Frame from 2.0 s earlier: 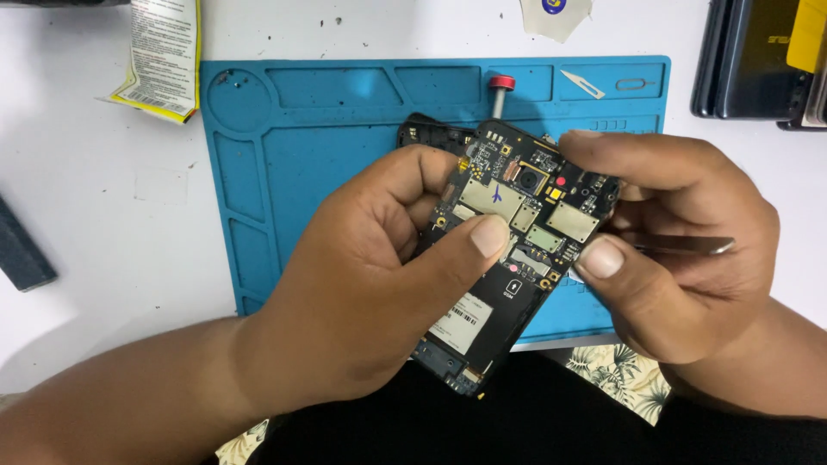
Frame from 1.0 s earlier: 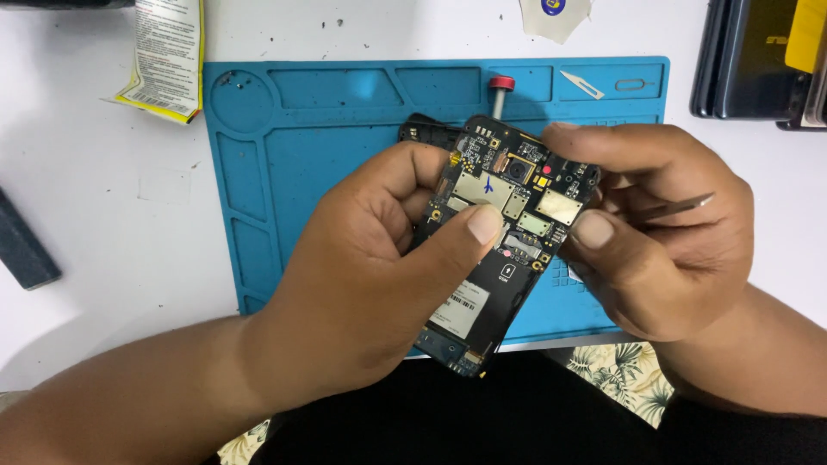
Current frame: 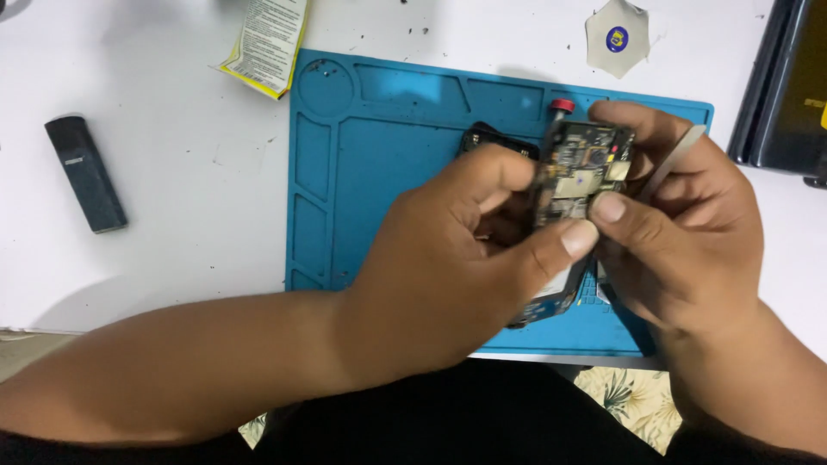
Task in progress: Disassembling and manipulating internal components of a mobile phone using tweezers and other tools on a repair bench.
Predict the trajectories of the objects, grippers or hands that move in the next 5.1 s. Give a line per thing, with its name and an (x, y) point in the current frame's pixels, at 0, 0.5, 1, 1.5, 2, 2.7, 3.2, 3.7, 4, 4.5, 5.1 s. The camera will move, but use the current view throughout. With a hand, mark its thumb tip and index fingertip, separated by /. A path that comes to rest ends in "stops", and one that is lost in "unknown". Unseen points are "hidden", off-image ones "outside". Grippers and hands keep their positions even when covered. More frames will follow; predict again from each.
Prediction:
opened phone chassis with circuit boards: (569, 217) (566, 232) (564, 225) (574, 198) (630, 213) (568, 138) (618, 210) (599, 261) (566, 278) (576, 284) (572, 280)
metal tweezers: (662, 171) (640, 170) (641, 166) (640, 167) (699, 177) (718, 128) (765, 126) (706, 170) (650, 194) (658, 218) (660, 215)
left hand: (569, 224)/(543, 213) (531, 215)/(481, 273) (557, 219)/(521, 236) (547, 223)/(513, 242) (566, 260)/(567, 240) (517, 138)/(493, 123) (567, 232)/(577, 234) (564, 242)/(498, 291) (554, 226)/(505, 274) (560, 240)/(532, 269) (561, 228)/(513, 267)
right hand: (599, 207)/(604, 116) (596, 207)/(589, 104) (589, 200)/(583, 108) (581, 205)/(584, 124) (608, 239)/(648, 159) (654, 178)/(659, 105) (671, 164)/(691, 116) (613, 210)/(629, 163) (576, 234)/(580, 189) (583, 246)/(591, 206) (580, 238)/(585, 203)

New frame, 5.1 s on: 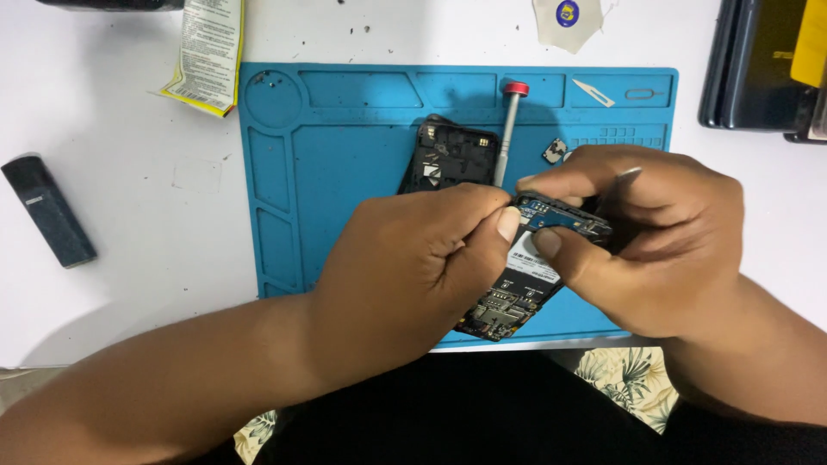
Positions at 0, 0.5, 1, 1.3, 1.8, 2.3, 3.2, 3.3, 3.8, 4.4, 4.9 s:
opened phone chassis with circuit boards: (527, 269) (522, 267) (510, 269) (537, 264) (540, 268) (538, 265) (541, 262) (541, 262) (538, 261) (529, 264) (527, 267)
metal tweezers: (612, 194) (606, 187) (601, 185) (644, 220) (652, 250) (638, 253) (641, 252) (642, 251) (649, 233) (630, 174) (623, 177)
left hand: (505, 218)/(464, 261) (497, 210)/(452, 260) (501, 203)/(478, 244) (507, 226)/(492, 264) (516, 236)/(522, 256) (514, 232)/(543, 239) (517, 231)/(534, 255) (518, 230)/(534, 254) (511, 230)/(548, 201) (500, 214)/(545, 199) (513, 227)/(541, 189)
right hand: (538, 224)/(539, 188) (533, 221)/(533, 184) (524, 223)/(529, 180) (544, 235)/(552, 189) (541, 255)/(559, 203) (540, 251)/(557, 209) (541, 252)/(559, 206) (538, 254)/(558, 204) (542, 243)/(556, 197) (550, 217)/(564, 165) (556, 213)/(560, 171)

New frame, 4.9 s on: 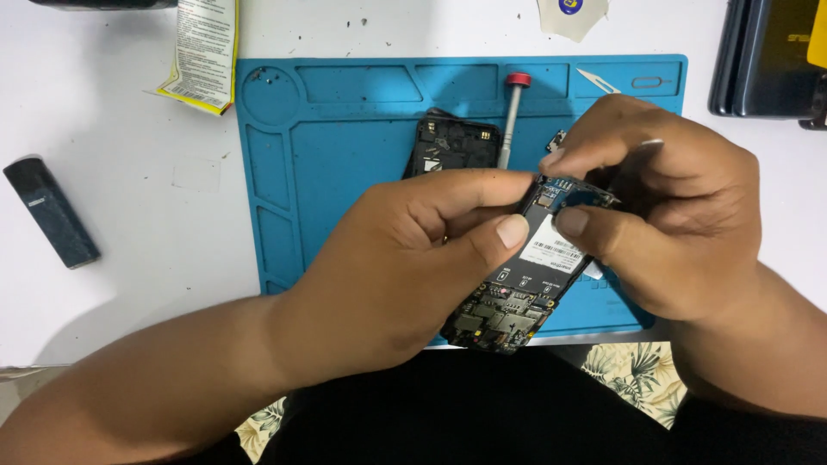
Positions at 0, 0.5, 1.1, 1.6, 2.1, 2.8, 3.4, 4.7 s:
opened phone chassis with circuit boards: (530, 265) (532, 282) (531, 293) (527, 300) (533, 299) (517, 300) (507, 309) (503, 316)
metal tweezers: (629, 171) (644, 192) (641, 223) (643, 234) (643, 250) (693, 137) (662, 218) (665, 203)
left hand: (514, 225)/(544, 185) (522, 232)/(536, 239) (528, 242)/(499, 280) (526, 247)/(505, 285) (533, 251)/(521, 282) (518, 230)/(539, 245) (514, 230)/(529, 259) (512, 233)/(519, 273)
right hand: (560, 208)/(563, 165) (549, 231)/(557, 202) (544, 249)/(554, 227) (543, 257)/(553, 231) (543, 261)/(553, 236) (703, 144)/(635, 161) (738, 175)/(588, 212) (638, 222)/(580, 224)

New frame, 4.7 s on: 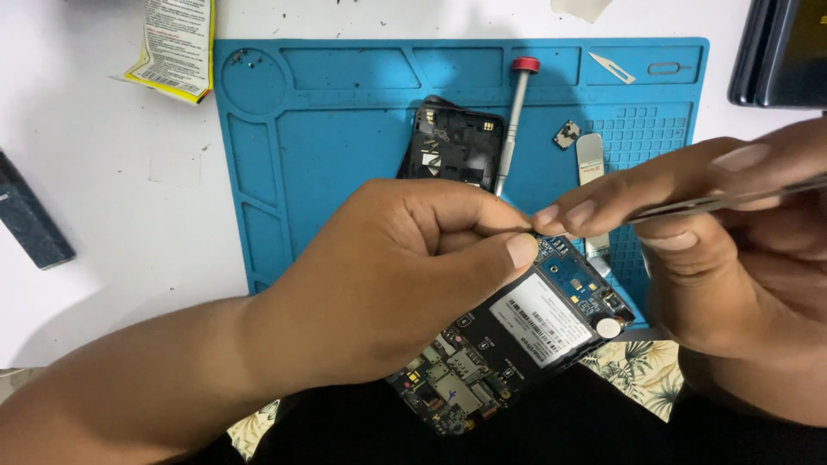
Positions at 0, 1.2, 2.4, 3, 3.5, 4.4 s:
opened phone chassis with circuit boards: (512, 333) (509, 339) (511, 337) (510, 331) (511, 328) (513, 311)
metal tweezers: (691, 207) (691, 232) (690, 214) (687, 207) (684, 203) (681, 180)
left hand: (523, 242)/(530, 284) (531, 252)/(546, 277) (527, 246)/(542, 281) (525, 244)/(530, 281) (526, 244)/(531, 280) (525, 240)/(517, 286)
right hand: (660, 227)/(594, 227) (708, 194)/(585, 241) (667, 239)/(583, 232) (656, 220)/(585, 216) (683, 216)/(693, 170) (657, 195)/(687, 136)

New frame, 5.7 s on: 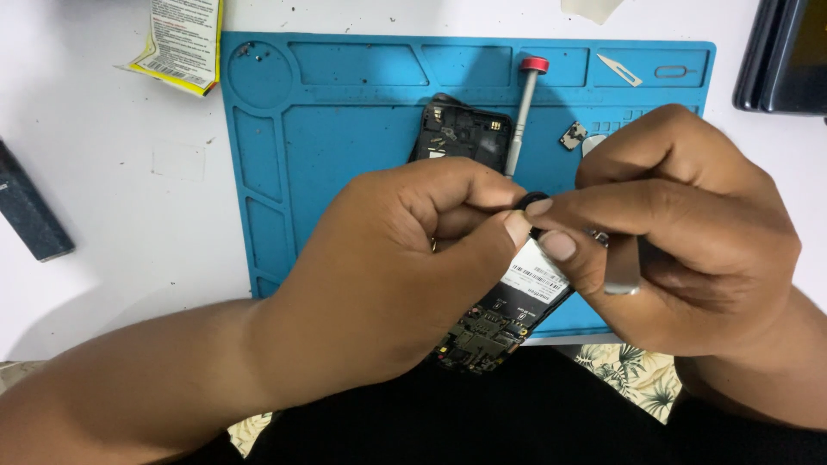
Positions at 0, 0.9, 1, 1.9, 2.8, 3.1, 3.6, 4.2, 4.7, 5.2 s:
opened phone chassis with circuit boards: (514, 287) (533, 299) (531, 303) (572, 277) (577, 280) (579, 279) stops
metal tweezers: (623, 258) (691, 285) (718, 295) (689, 301) (689, 321) (696, 327) (692, 330) (673, 319) (665, 330) (677, 336)
left hand: (525, 217)/(538, 243) (530, 247)/(501, 297) (531, 248)/(506, 298) (528, 302)/(547, 265) (536, 369)/(560, 264) (533, 365)/(562, 260) (535, 331)/(558, 256) (537, 313)/(565, 254) stops
right hand: (555, 235)/(552, 209) (560, 245)/(581, 236) (559, 253)/(580, 239) (572, 296)/(604, 263) (578, 305)/(598, 266) (581, 303)/(598, 266) (582, 313)/(598, 267) (580, 294)/(593, 263) (575, 294)/(597, 261) (577, 297)/(596, 257)

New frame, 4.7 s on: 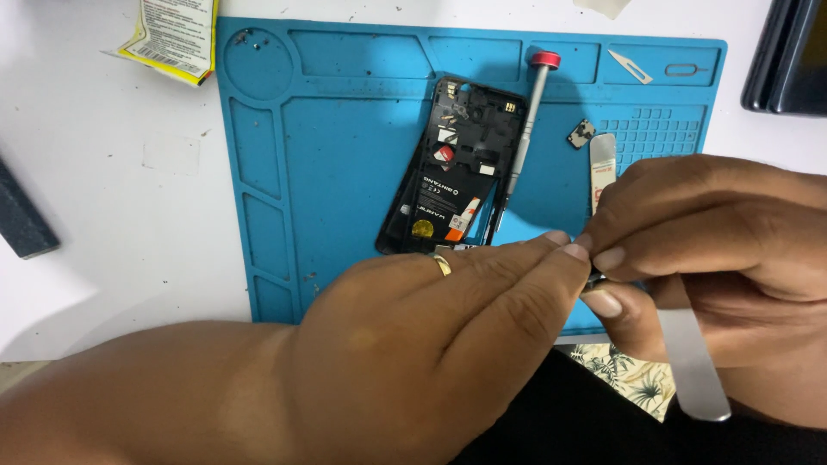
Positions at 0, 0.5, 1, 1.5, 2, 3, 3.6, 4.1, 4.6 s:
opened phone chassis with circuit boards: (593, 278) (593, 275) (586, 268) (592, 273) (581, 278) (547, 278) (532, 321) (523, 323) (533, 318)
metal tweezers: (684, 336) (695, 341) (682, 337) (682, 357) (702, 376) (699, 242) (738, 172) (692, 166) (738, 181)
left hand: (552, 325)/(584, 256) (554, 325)/(580, 258) (548, 320)/(572, 253) (547, 334)/(576, 259) (527, 302)/(560, 266) (542, 236)/(546, 269) (538, 220)/(568, 245) (533, 227)/(551, 262) (544, 232)/(575, 244)
right hand: (588, 296)/(613, 262) (588, 299)/(610, 258) (586, 296)/(603, 257) (584, 295)/(608, 266) (582, 311)/(602, 269) (553, 244)/(582, 217) (578, 233)/(593, 216) (566, 243)/(584, 229) (571, 245)/(594, 235)

